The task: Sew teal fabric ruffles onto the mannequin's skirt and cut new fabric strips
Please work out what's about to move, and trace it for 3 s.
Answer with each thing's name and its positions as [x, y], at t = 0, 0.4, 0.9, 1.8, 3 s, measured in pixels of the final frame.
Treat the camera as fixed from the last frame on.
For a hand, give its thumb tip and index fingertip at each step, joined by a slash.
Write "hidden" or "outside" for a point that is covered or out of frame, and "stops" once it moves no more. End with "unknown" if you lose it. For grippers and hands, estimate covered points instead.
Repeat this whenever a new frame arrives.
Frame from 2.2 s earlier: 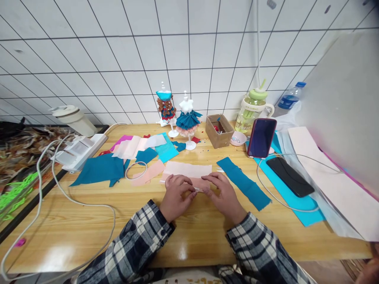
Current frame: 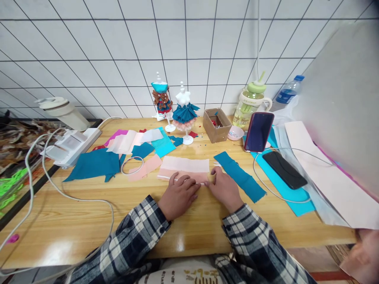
left hand: [197, 195]/[202, 186] [196, 196]/[201, 185] [155, 158]/[157, 154] [174, 170]/[172, 158] [172, 171]/[167, 156]
right hand: [207, 182]/[212, 175] [209, 178]/[212, 173] [197, 169]/[197, 165] [183, 189]/[175, 178] [195, 178]/[190, 172]

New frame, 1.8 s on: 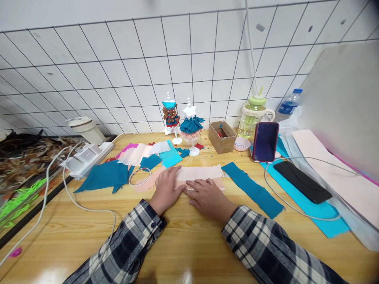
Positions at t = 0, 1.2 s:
right hand: [191, 201]/[183, 189] [204, 189]/[198, 182]

